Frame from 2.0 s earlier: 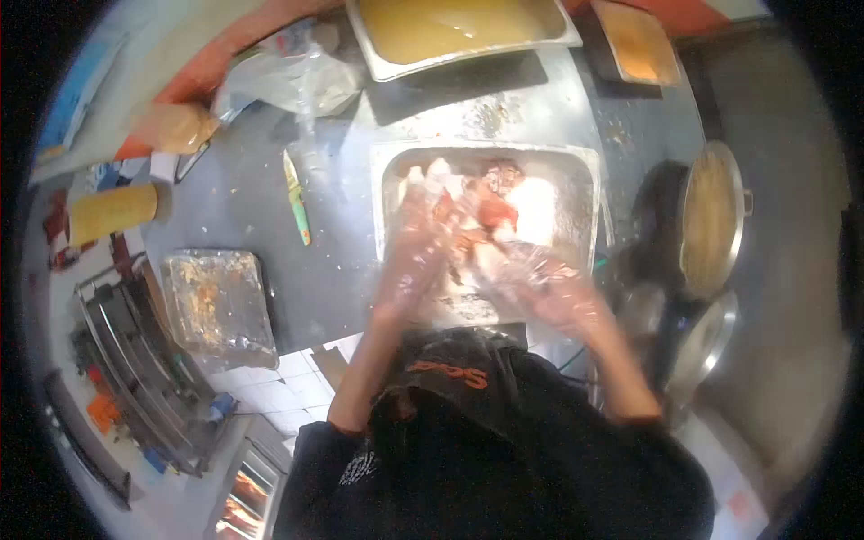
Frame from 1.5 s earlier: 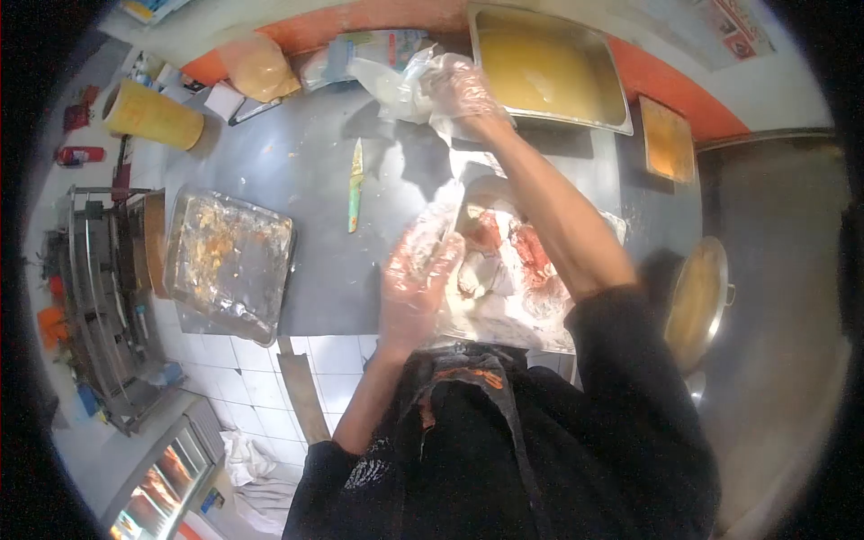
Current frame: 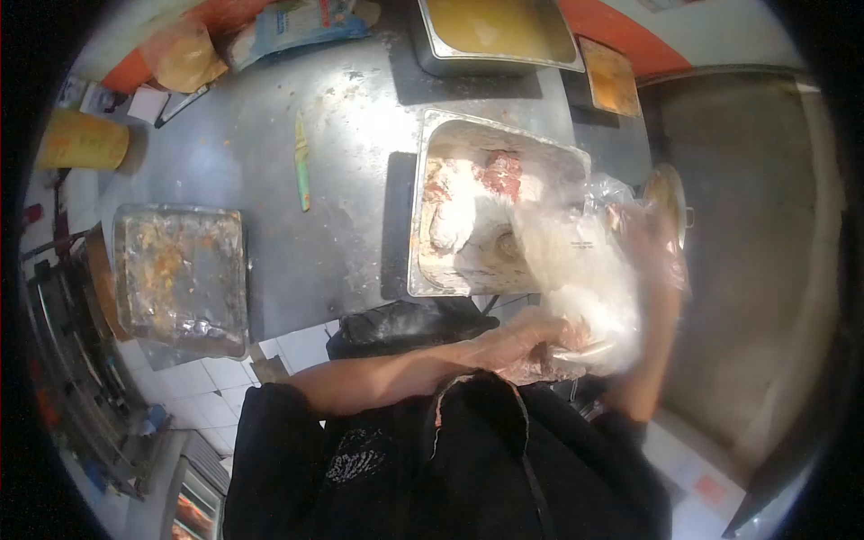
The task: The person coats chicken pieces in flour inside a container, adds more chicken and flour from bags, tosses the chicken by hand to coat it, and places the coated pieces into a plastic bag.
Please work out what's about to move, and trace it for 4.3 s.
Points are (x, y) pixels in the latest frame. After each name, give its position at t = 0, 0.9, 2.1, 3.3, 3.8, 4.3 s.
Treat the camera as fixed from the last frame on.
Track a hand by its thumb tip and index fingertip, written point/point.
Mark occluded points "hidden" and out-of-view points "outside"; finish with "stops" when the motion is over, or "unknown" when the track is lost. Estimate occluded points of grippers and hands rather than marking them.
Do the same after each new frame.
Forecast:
clear plastic flour bag: (583, 281) (593, 298) (390, 58) (409, 62) stops
left hand: (571, 337)/(587, 327) (565, 359)/(563, 369) (336, 75)/(308, 45) (491, 223)/(480, 199) (456, 202)/(444, 200) (456, 197)/(458, 194)
right hand: (619, 218)/(627, 224) (655, 246)/(656, 232) (483, 91)/(482, 65) (531, 200)/(520, 196) (486, 194)/(476, 176) (488, 201)/(475, 194)

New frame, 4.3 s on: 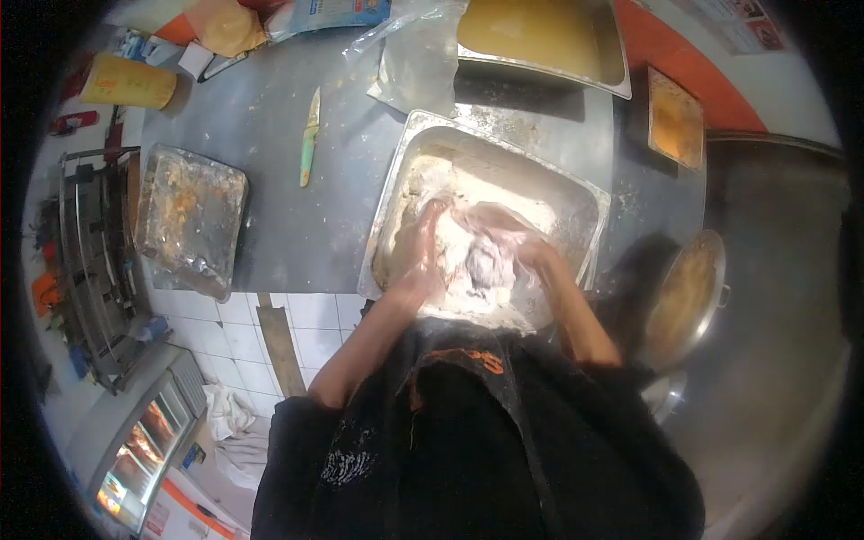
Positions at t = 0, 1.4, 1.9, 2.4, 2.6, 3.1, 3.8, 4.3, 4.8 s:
left hand: (439, 208)/(447, 205) (438, 186)/(437, 178) (445, 201)/(445, 202) (440, 171)/(441, 167) (444, 185)/(442, 173) (472, 233)/(460, 203) (462, 186)/(457, 170) (453, 195)/(446, 187) (448, 233)/(432, 214)
right hand: (471, 221)/(471, 210) (486, 194)/(484, 181) (469, 212)/(469, 195) (484, 176)/(494, 176) (456, 199)/(469, 187) (518, 246)/(511, 243) (506, 203)/(502, 197) (523, 205)/(528, 202) (524, 219)/(524, 201)

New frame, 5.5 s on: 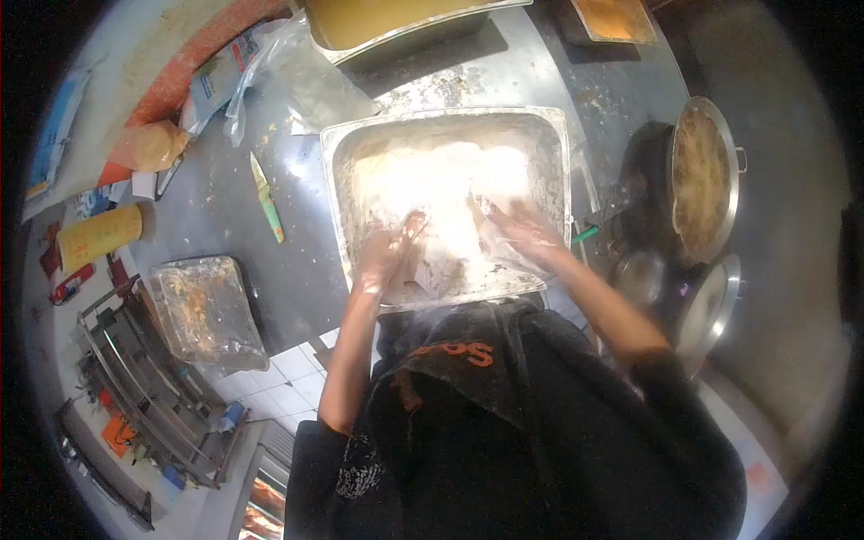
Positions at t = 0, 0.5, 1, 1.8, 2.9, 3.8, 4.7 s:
left hand: (418, 218)/(403, 231) (379, 187)/(404, 174) (381, 177)/(390, 170) (368, 220)/(384, 206) (407, 213)/(384, 204) (404, 190)/(419, 186) (421, 197)/(390, 171)
right hand: (478, 210)/(491, 203) (468, 222)/(481, 199) (464, 156)/(461, 150) (453, 162)/(453, 158) (491, 197)/(488, 168) (453, 208)/(465, 190) (438, 167)/(441, 159)

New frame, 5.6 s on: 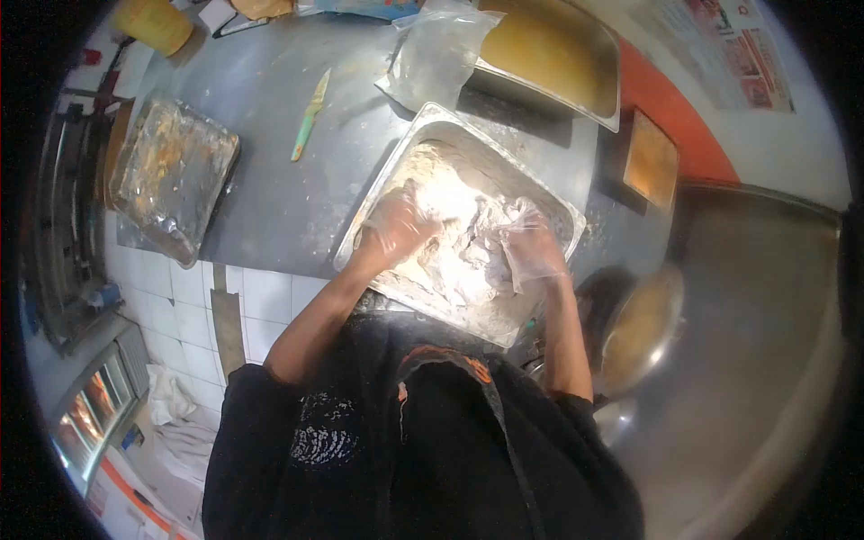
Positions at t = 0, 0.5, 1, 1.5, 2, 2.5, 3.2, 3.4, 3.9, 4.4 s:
handful of chicken pieces: (494, 232) (502, 249) (503, 240) (521, 242) (568, 36) (534, 51) (571, 80) (461, 182) (452, 186) (452, 186)
small reddish chicken piece: hidden hidden hidden hidden hidden hidden hidden hidden (482, 246) (509, 242)
left hand: (434, 221)/(412, 194) (441, 211)/(443, 215) (466, 224)/(469, 210) (445, 220)/(448, 192) (480, 244)/(469, 211) (440, 273)/(453, 241) (422, 288)/(433, 248) (425, 290)/(429, 251) (430, 244)/(399, 199) (431, 233)/(409, 196)
right hand: (503, 233)/(511, 226) (513, 255)/(524, 242) (511, 244)/(508, 225) (545, 248)/(547, 231) (562, 40)/(560, 27) (542, 42)/(537, 39) (615, 83)/(599, 75) (524, 149)/(523, 139) (486, 251)/(507, 245) (505, 246)/(511, 242)

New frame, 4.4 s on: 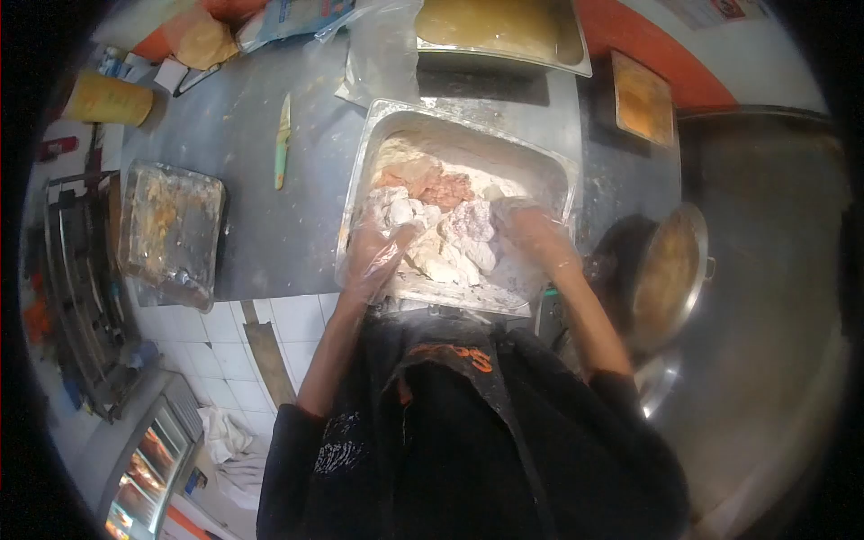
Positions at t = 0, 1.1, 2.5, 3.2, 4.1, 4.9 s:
small reddish chicken piece: (502, 216) (538, 15) hidden hidden (503, 202) (503, 202)
chicken piece: hidden hidden (499, 207) (480, 210) (563, 78) (484, 18)
flour-coated chicken piece: (393, 209) (390, 212) (450, 218) (424, 200) (401, 229) hidden
left hand: (414, 227)/(387, 196) (420, 229)/(387, 203) (476, 231)/(469, 211) (408, 212)/(415, 201) (419, 256)/(404, 219) (399, 258)/(391, 234)
right hand: (499, 221)/(506, 215) (543, 12)/(547, 13) (514, 220)/(510, 207) (506, 226)/(514, 208) (581, 82)/(564, 77) (475, 6)/(472, 10)

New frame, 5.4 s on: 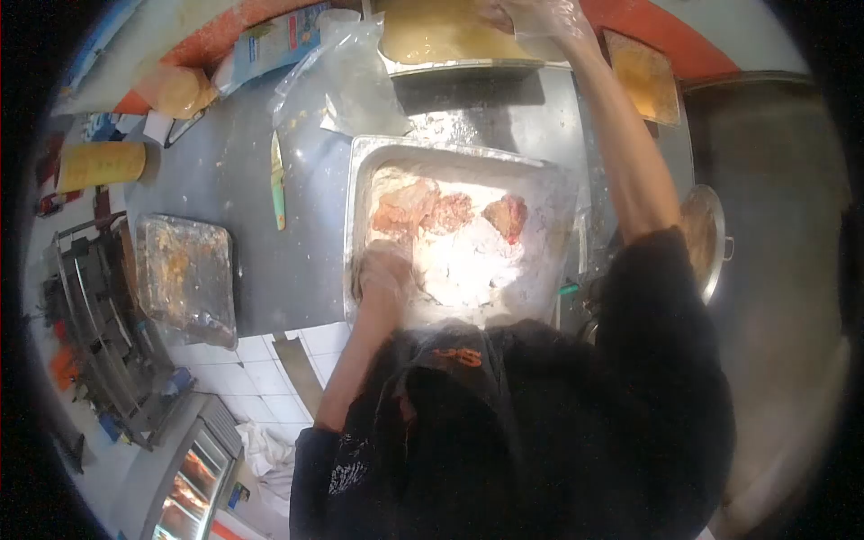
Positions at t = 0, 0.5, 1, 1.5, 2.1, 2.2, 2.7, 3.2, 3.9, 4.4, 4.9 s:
chicken piece: (502, 13) (417, 210) (400, 220) stops
chicken piece: hidden hidden (470, 244) (490, 244) (478, 208) (513, 105) (459, 33) (475, 3) (472, 260) hidden hidden
flour-coated chicken piece: hidden (396, 273) (395, 275) (409, 258) (378, 260) (409, 283) (461, 264) (464, 264) (408, 268) (419, 253) (437, 249)
left hand: (403, 277)/(396, 277) (398, 286)/(399, 266) (408, 295)/(400, 275) (422, 276)/(395, 237) (402, 277)/(391, 244) (426, 286)/(423, 257) (486, 291)/(482, 265) (482, 289)/(475, 266) (397, 281)/(399, 279) (423, 275)/(416, 241) (427, 266)/(416, 235)
right hand: outside (468, 201)/(461, 181) (488, 244)/(481, 233) (495, 250)/(488, 224) (538, 194)/(520, 163) (561, 99)/(542, 73) (450, 23)/(448, 18) outside (502, 277)/(512, 272) (504, 288)/(507, 269) (460, 269)/(470, 226)

